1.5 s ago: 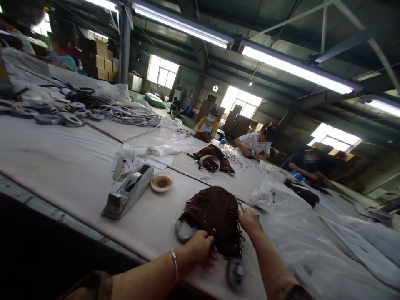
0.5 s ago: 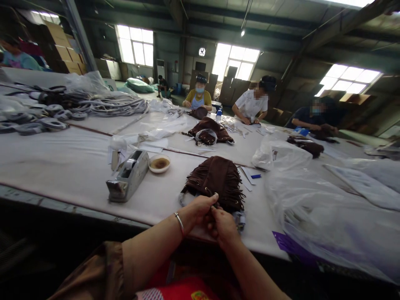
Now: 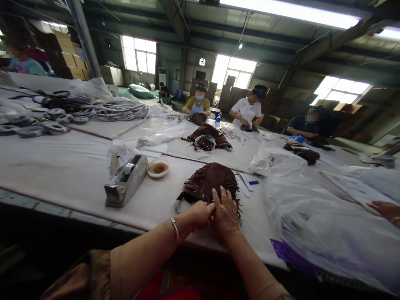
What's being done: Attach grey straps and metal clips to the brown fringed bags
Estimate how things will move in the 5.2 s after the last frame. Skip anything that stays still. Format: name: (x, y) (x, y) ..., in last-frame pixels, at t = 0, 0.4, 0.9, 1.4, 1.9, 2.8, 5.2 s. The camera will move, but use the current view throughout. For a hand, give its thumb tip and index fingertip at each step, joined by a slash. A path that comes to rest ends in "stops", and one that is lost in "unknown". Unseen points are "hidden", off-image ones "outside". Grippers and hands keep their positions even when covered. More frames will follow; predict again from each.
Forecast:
right hand: (215, 213)/(214, 191) (223, 203)/(219, 189) (220, 219)/(216, 225) (210, 217)/(210, 220) (209, 220)/(208, 228) (207, 221)/(207, 232) unknown

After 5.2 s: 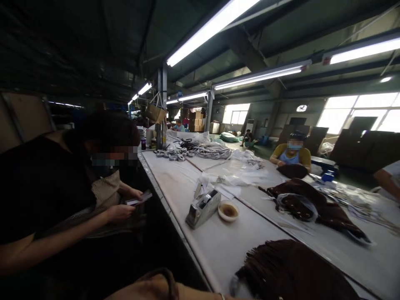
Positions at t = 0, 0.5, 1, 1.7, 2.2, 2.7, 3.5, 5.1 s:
brown fringed bag: hidden (304, 283) (318, 294) (299, 278) stops

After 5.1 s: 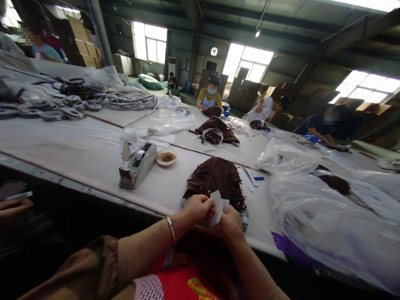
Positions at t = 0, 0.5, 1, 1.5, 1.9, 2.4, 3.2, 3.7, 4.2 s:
white wrapping sheet: (217, 208) (219, 206) (219, 213) (220, 215) (215, 216) (215, 216) (213, 210) (213, 216) (213, 215)
left hand: (216, 197)/(215, 207) (219, 203)/(211, 207) (217, 205)/(211, 205) (211, 202)/(212, 206) (207, 204)/(209, 204) (208, 206)/(209, 206) (215, 226)/(215, 222) (215, 209)/(212, 214) (207, 212)/(210, 207)

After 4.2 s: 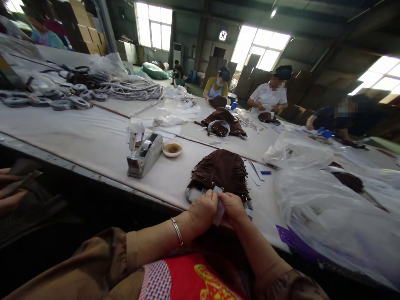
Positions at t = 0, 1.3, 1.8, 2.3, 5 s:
left hand: (212, 203)/(216, 198) (215, 208)/(218, 204) (216, 215)/(220, 207) unknown

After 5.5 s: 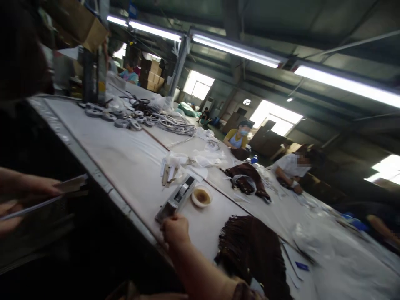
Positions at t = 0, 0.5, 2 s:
right hand: (161, 223)/(162, 226) (250, 251)/(248, 257) outside

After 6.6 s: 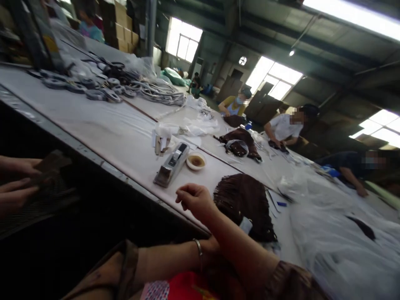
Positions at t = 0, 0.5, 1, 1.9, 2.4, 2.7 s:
brown fringed bag: hidden (245, 201) (248, 203) (252, 206) stops
white wrapping sheet: hidden (247, 230) (250, 230) (252, 237) (254, 242) (256, 243)
right hand: (179, 195)/(179, 198) (247, 235)/(252, 243) (244, 235)/(254, 246) (253, 244)/(255, 250) (257, 240)/(255, 248) (259, 240)/(256, 247)

